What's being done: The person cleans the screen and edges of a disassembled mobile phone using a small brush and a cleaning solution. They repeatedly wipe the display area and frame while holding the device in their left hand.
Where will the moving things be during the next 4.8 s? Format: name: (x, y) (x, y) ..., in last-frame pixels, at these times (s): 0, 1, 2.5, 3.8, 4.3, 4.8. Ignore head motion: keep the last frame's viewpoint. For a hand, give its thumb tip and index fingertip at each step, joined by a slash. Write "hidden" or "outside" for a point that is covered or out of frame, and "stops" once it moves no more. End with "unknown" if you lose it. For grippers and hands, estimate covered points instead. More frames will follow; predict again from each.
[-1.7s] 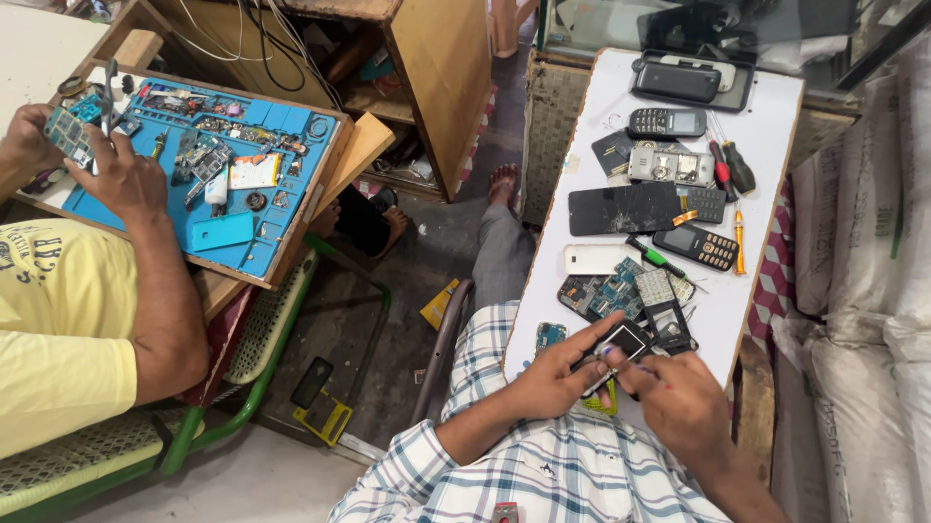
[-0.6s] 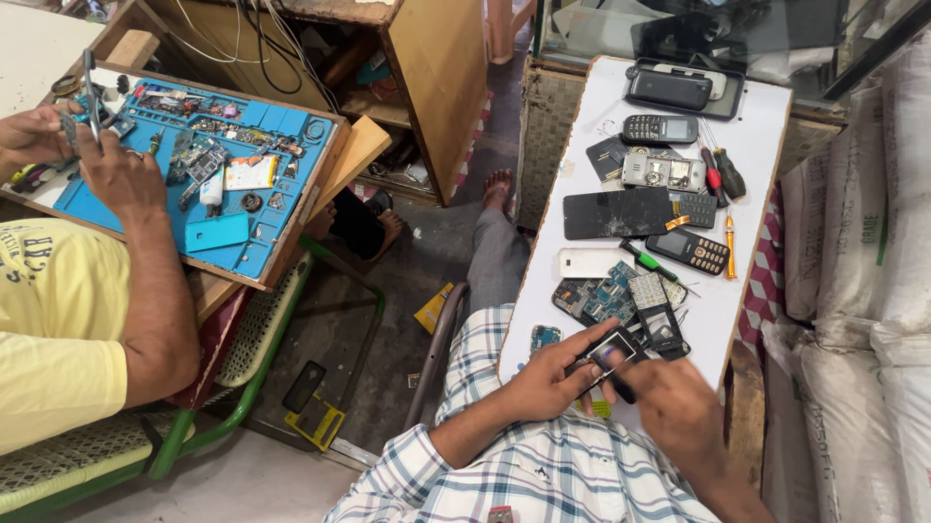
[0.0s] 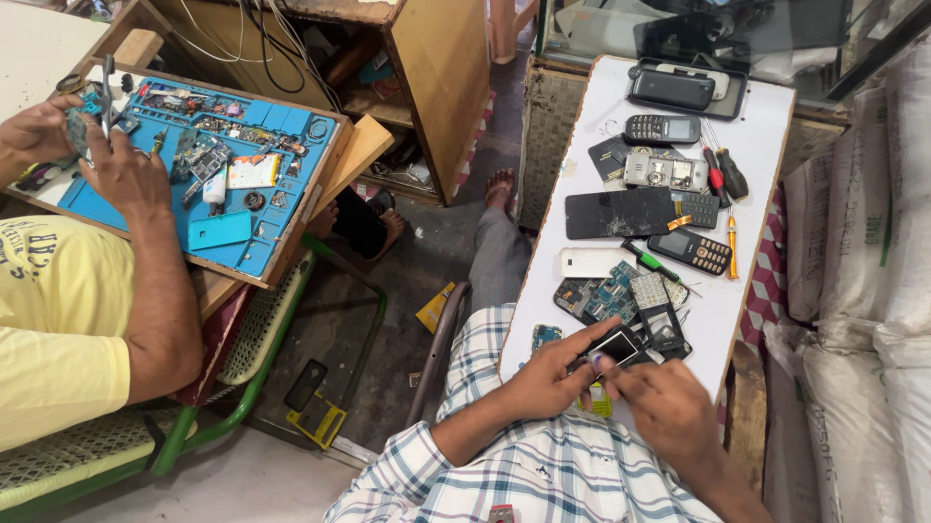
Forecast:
small cleaning brush: (623, 373) (642, 353) (611, 370) (629, 350) (626, 356) (614, 366)

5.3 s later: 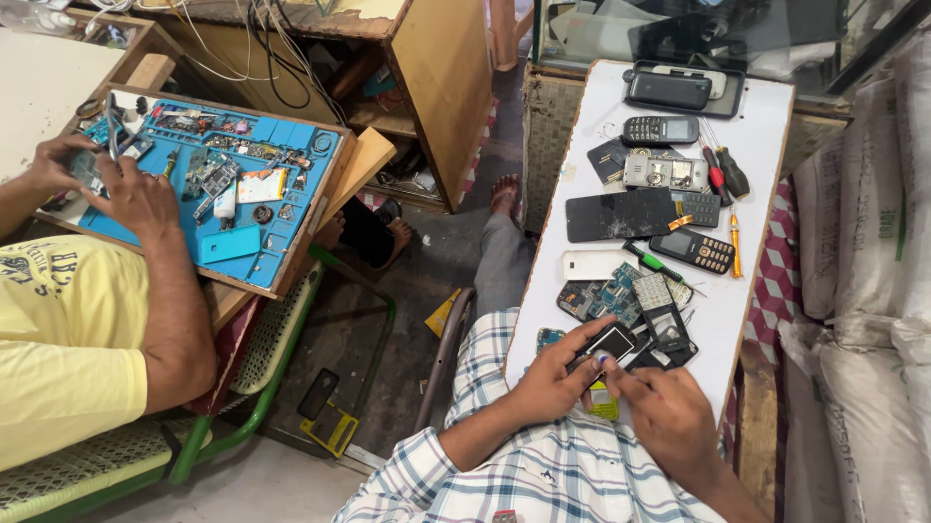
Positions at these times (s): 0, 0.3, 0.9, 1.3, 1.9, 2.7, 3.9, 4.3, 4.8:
small cleaning brush: (620, 369) (630, 365) (631, 358) (622, 374) (632, 360) (634, 365) (618, 380) (639, 359) (650, 352)

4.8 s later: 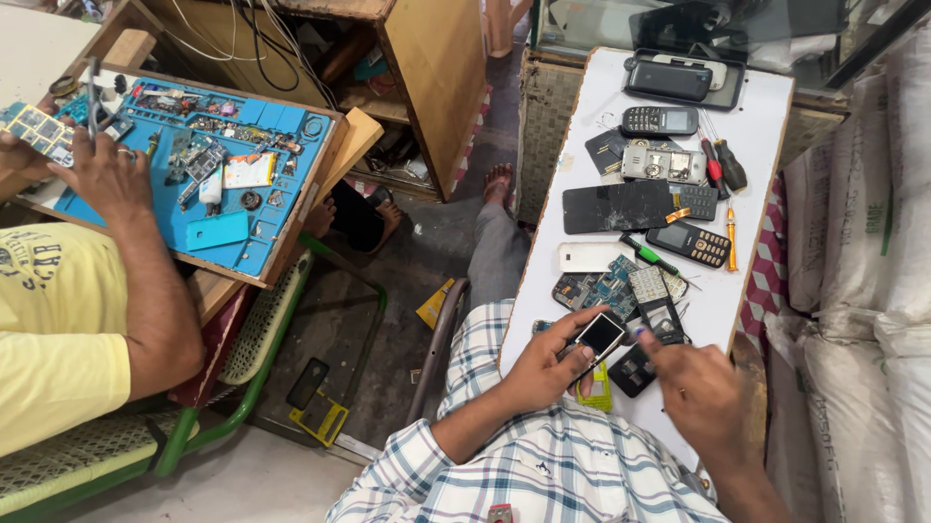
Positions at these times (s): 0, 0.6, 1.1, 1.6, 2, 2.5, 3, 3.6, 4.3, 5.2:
disassembled black phone with small screen: (594, 340) (596, 342) (611, 359) (625, 364) (625, 367) (608, 355) stops
small cleaning brush: (647, 344) (626, 366) (641, 368) (662, 364) (661, 366) (644, 366) (644, 358) (638, 364) (636, 366) (647, 347)
left hand: (592, 354)/(606, 311) (593, 355)/(609, 312) (604, 374)/(632, 330) (617, 379)/(642, 330) (617, 381)/(642, 347) (606, 369)/(625, 328) (607, 363)/(623, 322) stops
right hand: (646, 368)/(629, 345) (639, 378)/(614, 352) (645, 387)/(628, 360) (653, 384)/(644, 357) (661, 374)/(657, 351) (647, 379)/(634, 354) (643, 377)/(631, 346) (640, 382)/(628, 350) (641, 374)/(632, 361) (641, 366)/(635, 357)

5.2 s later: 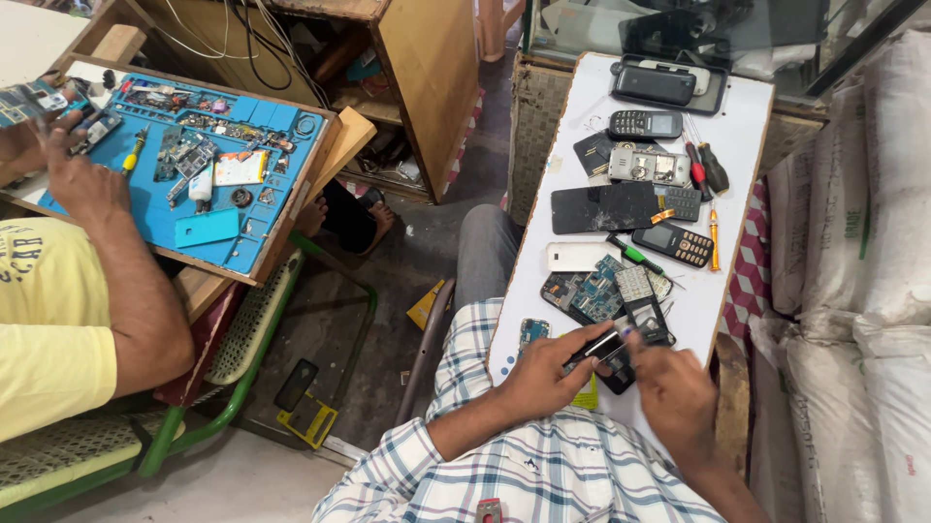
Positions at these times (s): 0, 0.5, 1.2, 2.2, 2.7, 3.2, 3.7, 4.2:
small cleaning brush: (634, 346) (611, 368) (610, 367) (617, 362) (630, 351) stops

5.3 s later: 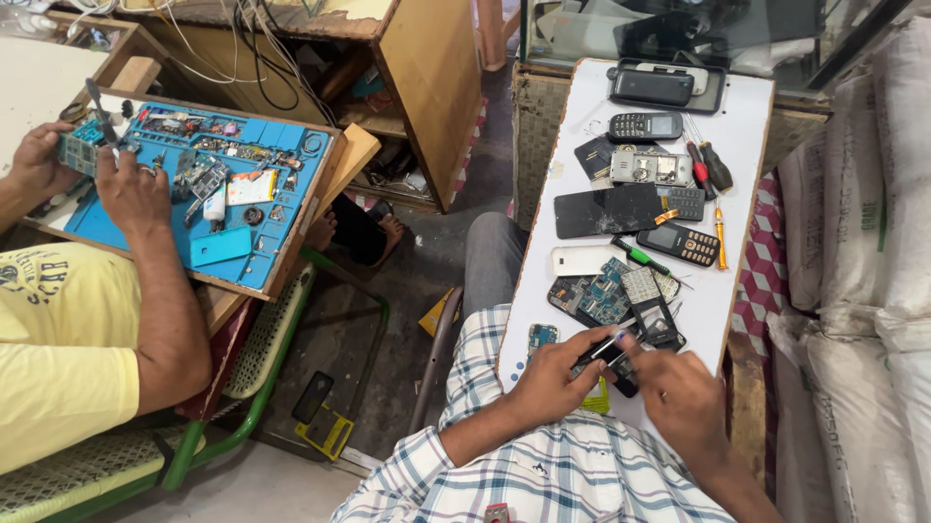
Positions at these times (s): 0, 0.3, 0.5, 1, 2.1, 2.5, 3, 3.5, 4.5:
small cleaning brush: (636, 353) (633, 354) (627, 363) (620, 369) (633, 353) (620, 368) (622, 369) (632, 350) (628, 352)

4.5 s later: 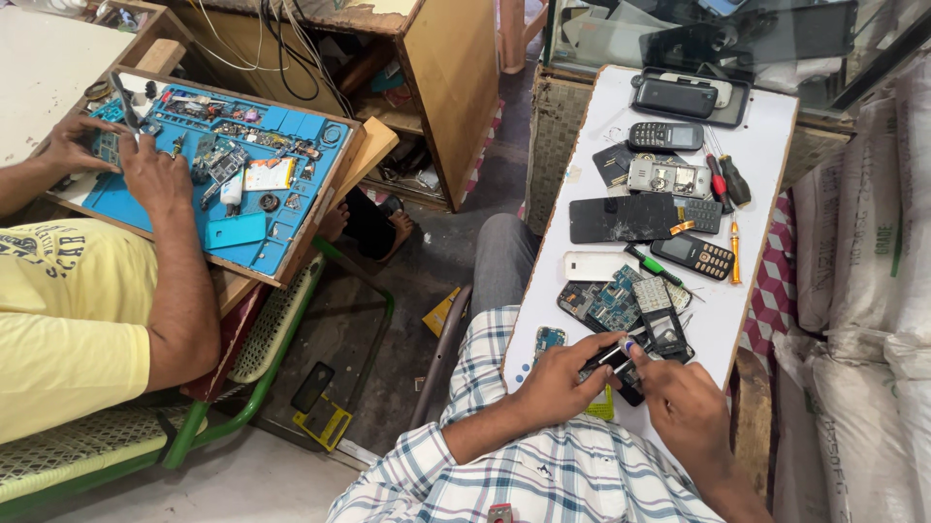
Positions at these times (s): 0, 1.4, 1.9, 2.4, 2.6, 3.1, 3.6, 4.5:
small cleaning brush: (639, 359) (632, 373) (642, 364) (646, 360) (640, 364) (626, 374) (627, 376) (652, 362)
left hand: (608, 370)/(622, 332) (609, 370)/(624, 329) (609, 371)/(623, 329) (609, 373)/(624, 330) (608, 374)/(624, 332) (608, 373)/(624, 331) (607, 374)/(623, 333) (610, 344)/(618, 331)

